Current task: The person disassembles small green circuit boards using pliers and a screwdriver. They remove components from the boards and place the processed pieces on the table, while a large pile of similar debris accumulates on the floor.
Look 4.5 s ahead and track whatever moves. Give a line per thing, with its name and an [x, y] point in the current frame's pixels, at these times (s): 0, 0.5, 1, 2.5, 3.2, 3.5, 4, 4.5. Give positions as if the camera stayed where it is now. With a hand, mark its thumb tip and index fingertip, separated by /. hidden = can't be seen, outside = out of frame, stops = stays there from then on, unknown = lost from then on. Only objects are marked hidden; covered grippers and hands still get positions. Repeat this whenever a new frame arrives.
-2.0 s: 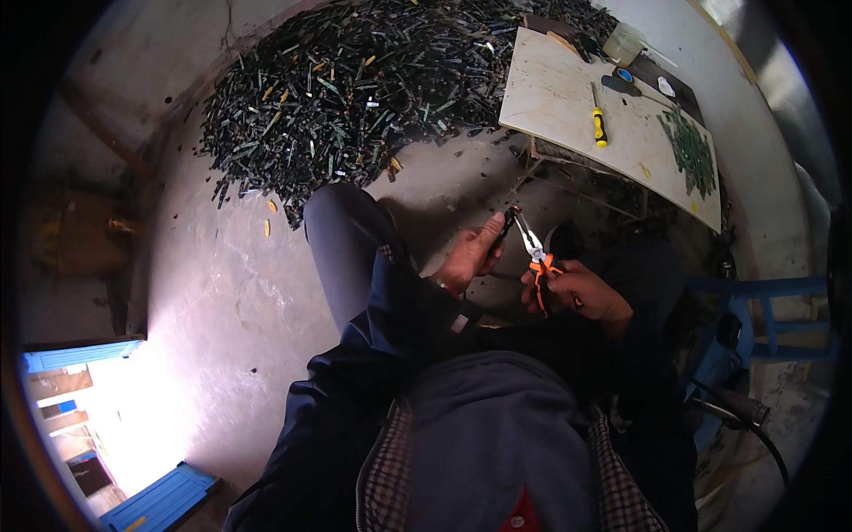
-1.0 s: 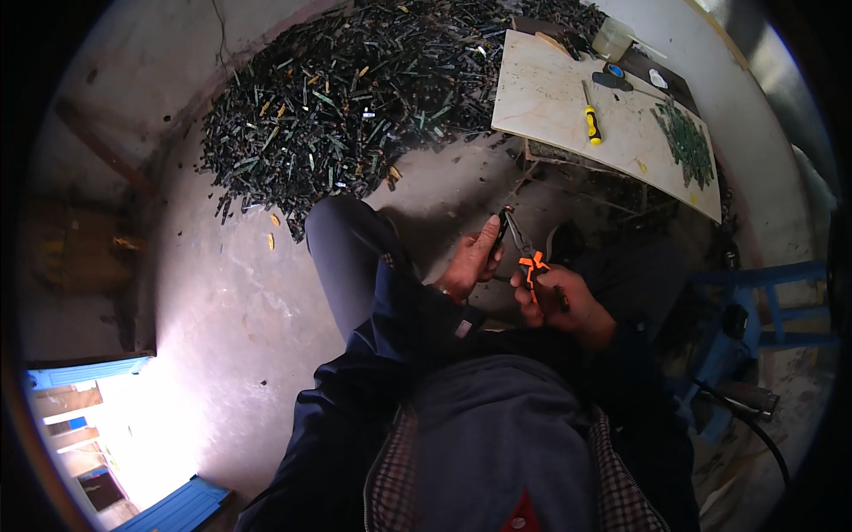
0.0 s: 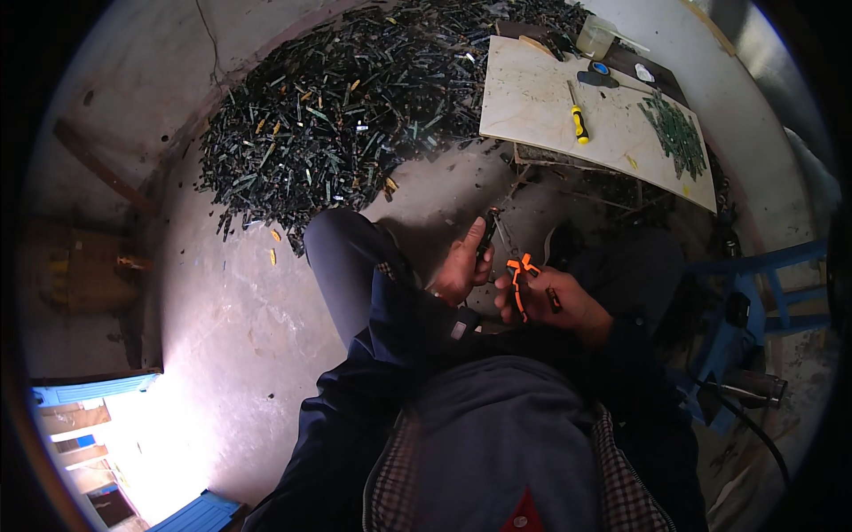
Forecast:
orange and black needle-nose pliers: [516, 262] [520, 262] [519, 265] [535, 264] [530, 264] [533, 268] [630, 150] [608, 129]
right hand: [534, 281]/[505, 279] [535, 278]/[507, 284] [529, 290]/[504, 286] [547, 288]/[532, 285] [541, 285]/[521, 282] [540, 293]/[528, 289] [622, 168]/[632, 171] [602, 141]/[619, 136]

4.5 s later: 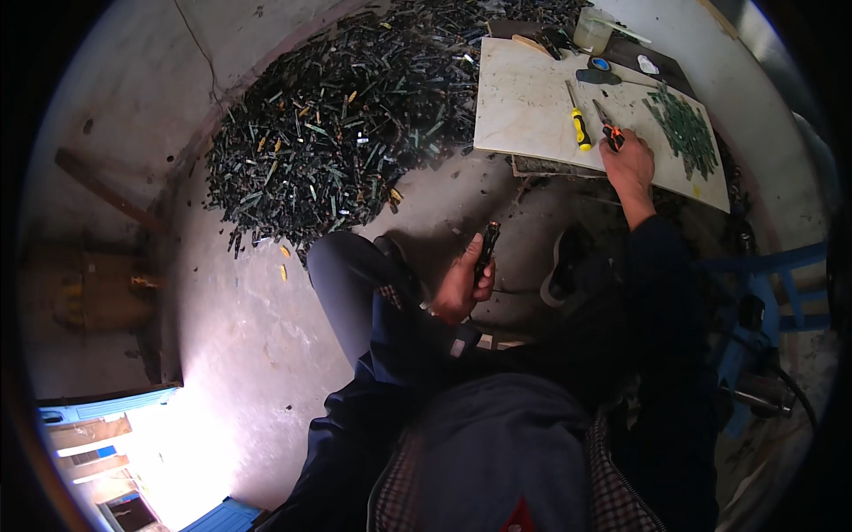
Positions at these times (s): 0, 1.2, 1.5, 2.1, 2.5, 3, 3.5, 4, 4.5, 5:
narrow green circuit board with black casing: [486, 249] [520, 165] [514, 139] [496, 122] [530, 132] [542, 122] [548, 124] [551, 124] [551, 130] [545, 130]
left hand: [474, 236]/[485, 274] [515, 132]/[532, 168] [504, 111]/[520, 144] [475, 96]/[507, 132] [494, 95]/[521, 129] [519, 121]/[521, 160] [522, 120]/[521, 159] [525, 120]/[522, 162] [532, 128]/[526, 167] [528, 127]/[523, 171]
right hand: [604, 143]/[621, 136] [535, 139]/[520, 132] [531, 124]/[541, 113] [497, 165]/[506, 178] [572, 141]/[579, 148] [577, 115]/[565, 114] [574, 117]/[562, 113] [570, 117]/[560, 112] [567, 122]/[558, 115] [564, 121]/[553, 112]

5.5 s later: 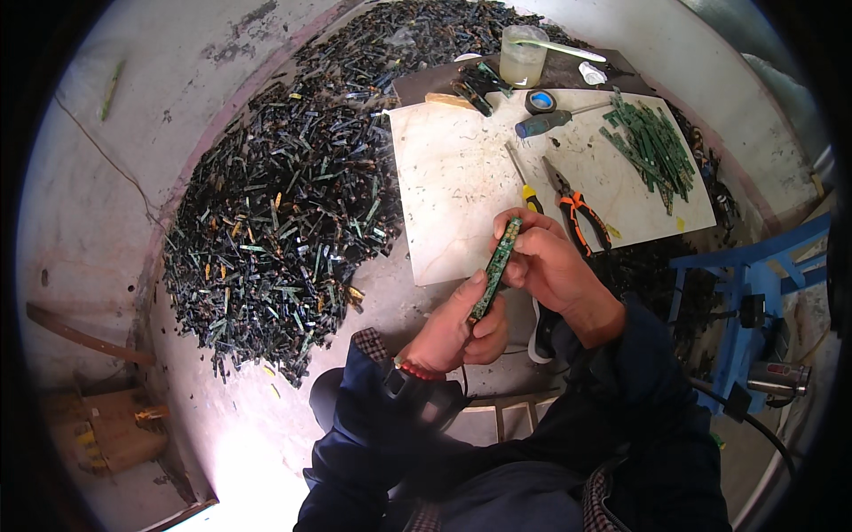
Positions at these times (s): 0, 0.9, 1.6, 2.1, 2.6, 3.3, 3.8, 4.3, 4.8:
yellow and black screwdriver: [527, 192] [527, 192] [521, 195] [547, 240] [546, 242] [537, 250] stops
narrow green circuit board with black casing: [495, 270] [486, 264] [469, 257] [465, 265] stops
left hand: [475, 266]/[474, 331] [460, 258]/[471, 309] [451, 253]/[462, 297] [444, 258]/[458, 299] [446, 260]/[460, 301] [450, 262]/[463, 303] [454, 264]/[464, 298] [459, 262]/[467, 307] [453, 264]/[463, 309]
right hand: [513, 238]/[500, 233] [517, 237]/[502, 229] [537, 218]/[550, 218] [576, 248]/[568, 234] [576, 249]/[568, 235] [564, 261]/[558, 241] [570, 254]/[563, 234] [561, 265]/[558, 244] [566, 251]/[557, 238]

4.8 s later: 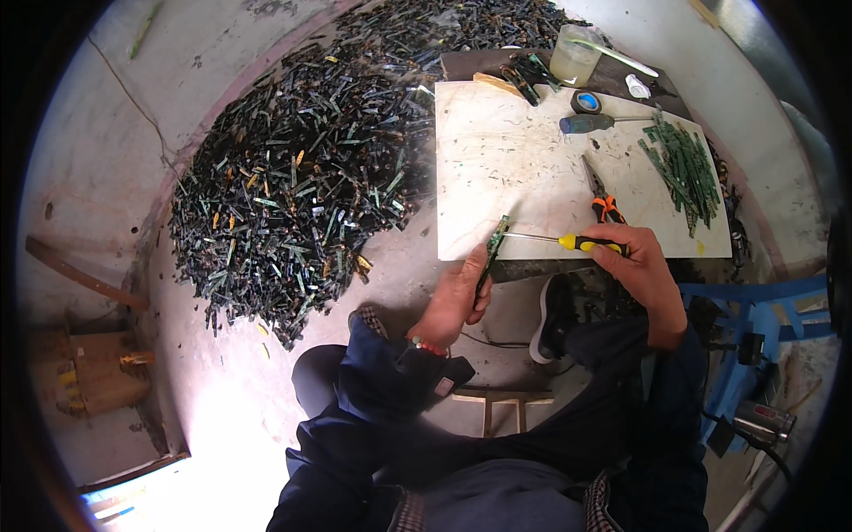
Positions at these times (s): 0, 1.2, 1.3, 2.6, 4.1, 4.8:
yellow and black screwdriver: [567, 241] [559, 251] [560, 252] [552, 268] [540, 282] [538, 280]
narrow green circuit board with black casing: [493, 249] [485, 250] [485, 250] [479, 253] [475, 259] [472, 257]
left hand: [480, 244]/[482, 291] [462, 234]/[471, 284] [461, 234]/[471, 284] [447, 233]/[457, 284] [438, 232]/[445, 279] [439, 232]/[447, 265]
right hand: [595, 252]/[587, 237] [580, 263]/[573, 249] [579, 262]/[573, 249] [568, 279]/[559, 262] [556, 281]/[542, 280] [555, 277]/[541, 275]

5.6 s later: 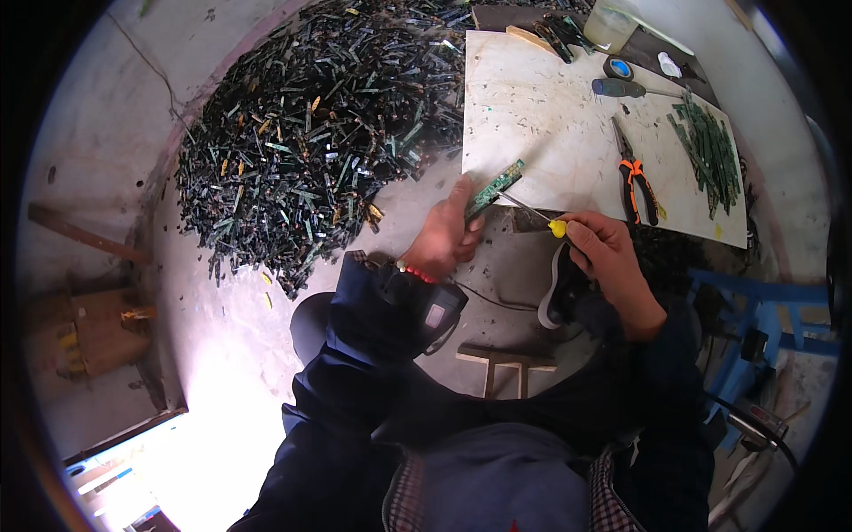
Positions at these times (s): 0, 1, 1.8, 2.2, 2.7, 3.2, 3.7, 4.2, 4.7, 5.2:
yellow and black screwdriver: [556, 227] [570, 207] [535, 228] [554, 212] [557, 227] [554, 223] [549, 223] [535, 225] [539, 223] [527, 228]
narrow green circuit board with black casing: [493, 190] [514, 229] [491, 214] [477, 207] [481, 215] [485, 221] [483, 217] [469, 214] [473, 210] [474, 209]
left hand: [467, 179]/[467, 226] [483, 175]/[498, 233] [490, 176]/[507, 216] [465, 170]/[493, 220] [471, 174]/[494, 229] [489, 182]/[498, 228] [469, 174]/[493, 227] [453, 177]/[476, 225] [457, 175]/[477, 223] [456, 173]/[481, 219]
right hand: [571, 225]/[560, 226] [548, 230]/[547, 219] [516, 238]/[514, 237] [561, 228]/[562, 213] [568, 237]/[566, 222] [564, 233]/[562, 218] [558, 233]/[552, 224] [543, 242]/[540, 217] [550, 227]/[539, 220] [540, 229]/[528, 226]

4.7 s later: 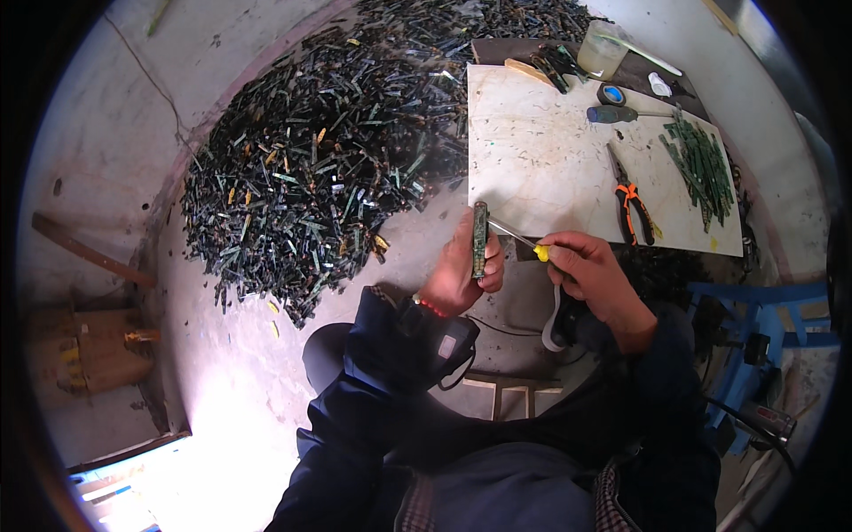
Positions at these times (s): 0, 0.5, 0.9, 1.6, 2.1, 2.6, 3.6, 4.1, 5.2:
yellow and black screwdriver: [542, 251] [531, 256] [524, 259] [525, 255] [538, 251] [594, 202] [571, 173] stops
narrow green circuit board with black casing: [479, 241] [480, 240] [486, 239] [496, 237] [500, 227] [484, 227] [512, 252] [511, 249] [527, 275]
left hand: [464, 207]/[484, 253] [463, 206]/[487, 249] [464, 205]/[494, 247] [469, 209]/[499, 246] [477, 204]/[499, 248] [464, 205]/[484, 248] [502, 216]/[515, 260] [511, 219]/[505, 266] [532, 256]/[527, 292]
right hand: [552, 255]/[541, 248] [543, 257]/[532, 254] [529, 274]/[524, 247] [530, 270]/[526, 243] [552, 245]/[535, 244] [592, 215]/[590, 199] [525, 236]/[517, 209] [535, 222]/[533, 211] [547, 249]/[542, 245]

